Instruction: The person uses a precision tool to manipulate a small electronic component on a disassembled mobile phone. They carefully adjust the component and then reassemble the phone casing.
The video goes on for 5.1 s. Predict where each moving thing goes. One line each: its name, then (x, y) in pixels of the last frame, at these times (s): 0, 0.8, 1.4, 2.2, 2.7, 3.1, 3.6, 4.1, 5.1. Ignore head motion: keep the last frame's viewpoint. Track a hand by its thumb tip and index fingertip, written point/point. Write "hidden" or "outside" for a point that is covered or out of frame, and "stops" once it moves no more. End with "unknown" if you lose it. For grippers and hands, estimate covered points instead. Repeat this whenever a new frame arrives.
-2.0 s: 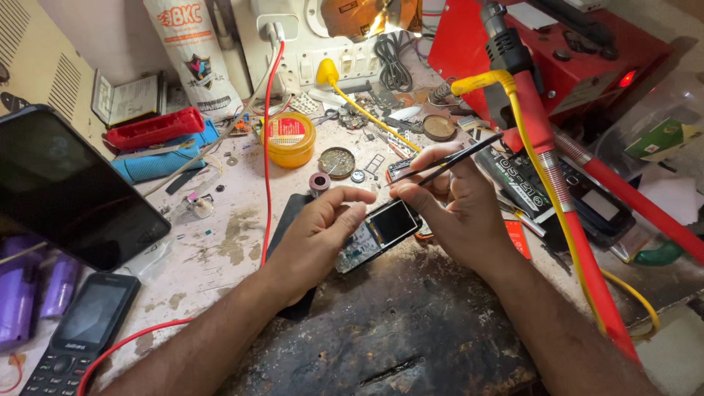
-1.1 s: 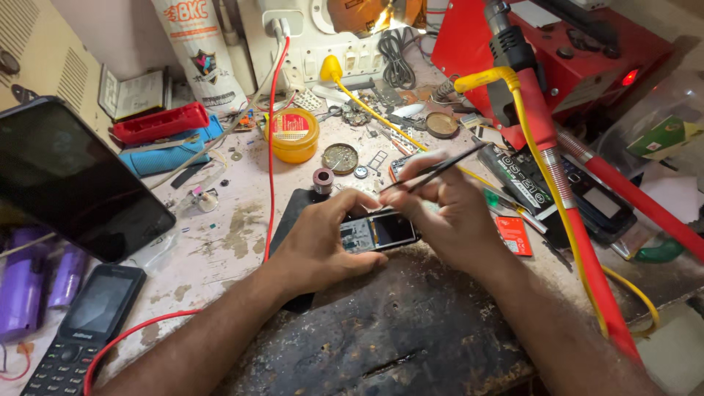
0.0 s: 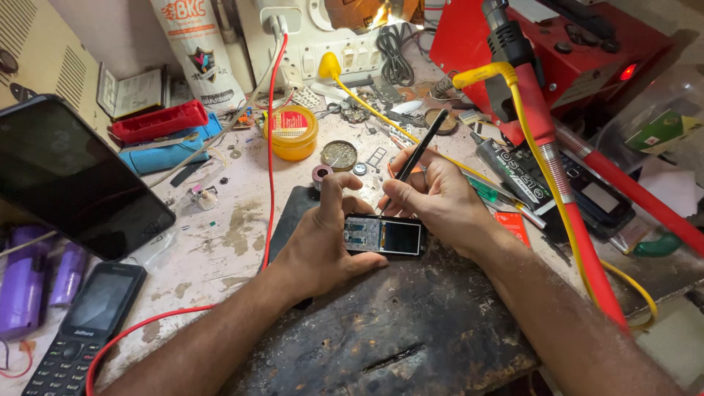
black metal tweezers: (416, 157) (416, 172) (420, 151) (422, 163) (473, 133) (487, 146) (485, 154) (461, 144) (460, 155)
phone circuit board with screen: (381, 235) (376, 231) (381, 228) (377, 227) (377, 220) (367, 204) (366, 208) (367, 213) (360, 200)
black phone housing frame: (383, 238) (378, 233) (383, 231) (379, 229) (379, 222) (370, 206) (368, 210) (370, 215) (363, 202)
left hand: (384, 260)/(356, 186) (380, 263)/(350, 177) (383, 255)/(361, 199) (381, 256)/(358, 194) (380, 249)/(377, 190) (372, 233)/(351, 184) (375, 235)/(371, 189) (374, 238)/(373, 192) (372, 222)/(352, 181)
right hand: (390, 183)/(392, 172) (381, 196)/(391, 177) (391, 175)/(397, 168) (381, 188)/(395, 168) (433, 150)/(443, 141) (445, 162)/(457, 148) (436, 171)/(453, 154) (425, 165)/(436, 153) (431, 157)/(440, 157)

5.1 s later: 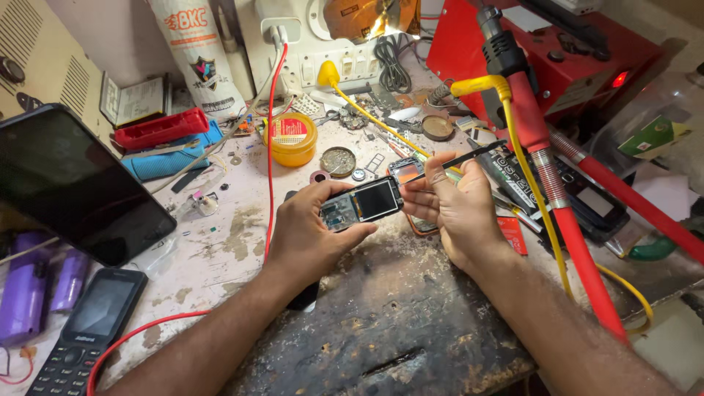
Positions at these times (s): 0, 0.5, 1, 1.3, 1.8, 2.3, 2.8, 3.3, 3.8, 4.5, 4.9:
black metal tweezers: (458, 161) (432, 154) (399, 147) (404, 132) (426, 136) (426, 140) (412, 146) (404, 139) (412, 133) (417, 141) (415, 140)
phone circuit board with screen: (359, 206) (345, 216) (339, 212) (341, 214) (327, 197) (332, 201) (330, 201) (333, 207) (337, 209) (329, 200) (333, 202)
black phone housing frame: (362, 208) (348, 218) (342, 214) (344, 216) (329, 200) (335, 203) (332, 203) (335, 209) (339, 211) (331, 204) (335, 206)
left hand: (371, 228)/(351, 187) (360, 232)/(337, 196) (355, 227)/(329, 205) (355, 230)/(334, 204) (351, 206)/(322, 184) (359, 212)/(324, 190) (353, 211)/(322, 187) (351, 216)/(321, 194) (355, 223)/(330, 198) (362, 209)/(334, 184) (363, 216)/(328, 178)
right hand: (429, 163)/(437, 163) (400, 166)/(412, 158) (367, 167)/(384, 146) (375, 146)/(383, 143) (386, 151)/(401, 134) (377, 159)/(397, 140) (371, 166)/(388, 143) (368, 163)/(383, 145) (376, 152)/(386, 146) (379, 157)/(395, 139) (376, 159)/(390, 141)

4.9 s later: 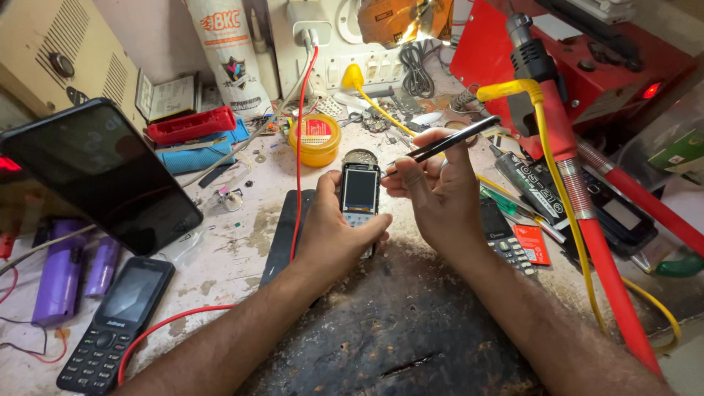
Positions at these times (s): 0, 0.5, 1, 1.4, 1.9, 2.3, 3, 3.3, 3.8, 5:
black metal tweezers: (443, 144) (435, 142) (442, 143) (453, 144) (431, 161) (434, 152) (436, 151) (436, 149) (451, 145) (407, 147)
phone circuit board with screen: (359, 201) (356, 202) (354, 202) (360, 203) (357, 204) (357, 202) (354, 202) (355, 202) (377, 212) (381, 234)
black phone housing frame: (361, 206) (359, 206) (358, 206) (362, 206) (359, 207) (360, 206) (358, 205) (359, 206) (378, 213) (384, 233)
left hand: (388, 216)/(355, 178) (376, 219)/(352, 184) (383, 218)/(363, 185) (389, 218)/(367, 186) (385, 214)/(362, 179) (392, 214)/(360, 181) (386, 211)/(360, 180) (387, 211)/(361, 182) (386, 238)/(373, 206) (382, 260)/(381, 233)
right hand: (404, 161)/(418, 144) (392, 162)/(407, 147) (408, 154)/(415, 149) (410, 160)/(425, 144) (391, 176)/(405, 156) (393, 165)/(404, 158) (392, 166)/(407, 161) (404, 158)/(411, 158) (409, 167)/(422, 145) (392, 183)/(389, 159)

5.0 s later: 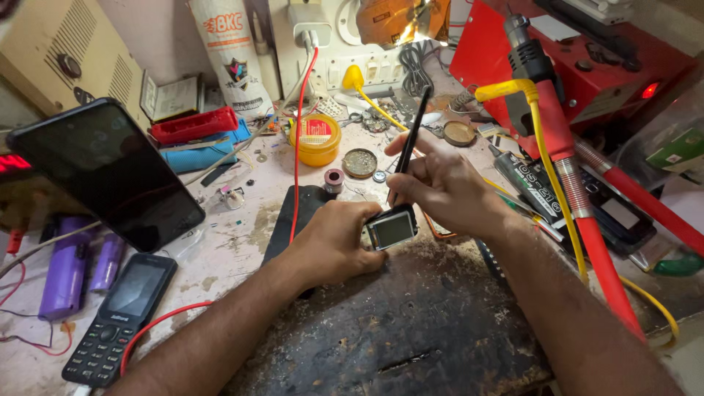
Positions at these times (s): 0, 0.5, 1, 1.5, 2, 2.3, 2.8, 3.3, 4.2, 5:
black metal tweezers: (409, 145) (457, 129) (485, 129) (436, 154) (461, 133) (475, 134) (467, 146) (398, 189) (409, 181) (415, 178)
phone circuit board with screen: (383, 231) (375, 206) (369, 197) (365, 195) (357, 187) (360, 188) (365, 195) (358, 179) (363, 176) (365, 177)
black phone housing frame: (385, 228) (380, 204) (378, 191) (387, 191) (456, 179) (475, 183) (453, 178) stops
left hand: (384, 257)/(383, 230) (388, 231)/(372, 180) (385, 205)/(379, 176) (380, 201)/(375, 173) (351, 171)/(368, 163) (350, 172)/(367, 165) (354, 173)/(377, 175) (349, 175)/(332, 126) (335, 164)/(355, 165) (332, 155)/(354, 162)
right hand: (394, 181)/(391, 157) (430, 143)/(432, 127) (471, 133)/(460, 135) (395, 184)/(398, 154) (456, 150)/(441, 137) (461, 147)/(448, 151) (447, 153)/(456, 140) (360, 230)/(382, 180) (371, 213)/(390, 168) (379, 210)/(388, 166)

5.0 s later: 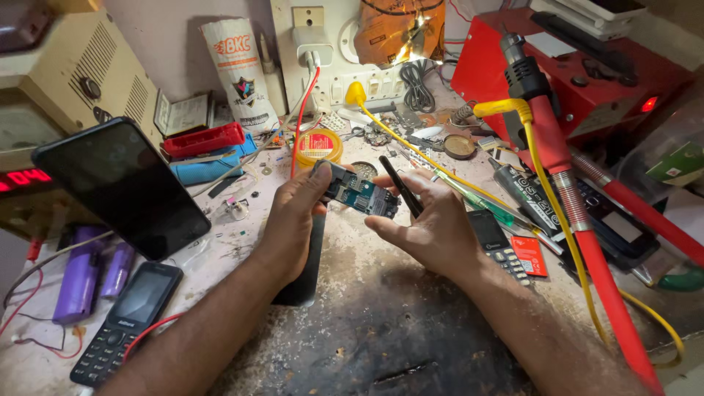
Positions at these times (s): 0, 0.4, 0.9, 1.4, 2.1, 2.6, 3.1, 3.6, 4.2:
black metal tweezers: (405, 192) (402, 192) (393, 209) (391, 227) (455, 181) (410, 194) (408, 197) (409, 195) (402, 198)
phone circuit board with screen: (356, 191) (351, 200) (334, 221) (328, 222) (332, 215) (327, 216) (325, 227) (332, 235) (336, 239)
left hand: (324, 170)/(347, 177) (331, 193)/(337, 183) (333, 251)/(320, 195) (331, 252)/(311, 203) (330, 253)/(311, 195) (324, 247)/(306, 196) (325, 251)/(304, 214) (329, 260)/(311, 221) (336, 265)/(318, 220)
right hand: (370, 224)/(378, 181) (367, 230)/(373, 190) (361, 246)/(360, 203) (355, 245)/(362, 228) (413, 173)/(406, 168) (386, 197)/(371, 212) (386, 197)/(382, 221) (383, 204)/(376, 213) (375, 208)/(371, 219)

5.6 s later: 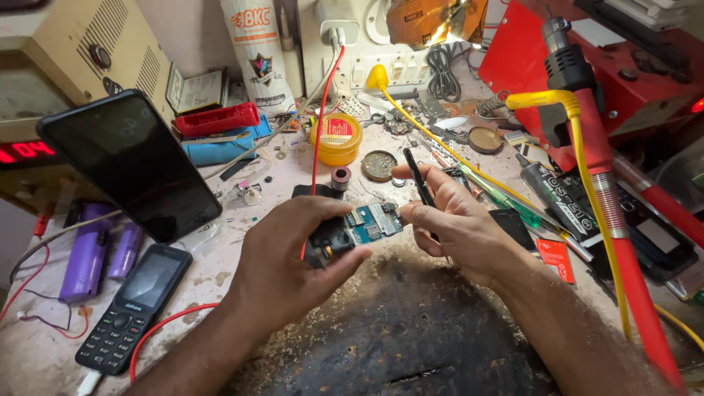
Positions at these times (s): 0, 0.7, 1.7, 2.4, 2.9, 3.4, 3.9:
black metal tweezers: (426, 196) (427, 191) hidden (421, 228) stops
phone circuit board with screen: (356, 229) (342, 215) (351, 233) (366, 241) (364, 246) (355, 218) (352, 214)
left hand: (365, 254)/(345, 207) (349, 238)/(343, 200) (347, 259)/(339, 216) (360, 264)/(352, 226) (362, 266)/(358, 230) (350, 220)/(341, 182) (350, 220)/(356, 188)
right hand: (404, 210)/(394, 181) (400, 201)/(399, 204) (364, 268)/(364, 221) (425, 202)/(425, 191) (409, 270)/(411, 239) (386, 265)/(386, 239) (388, 270)/(388, 258)

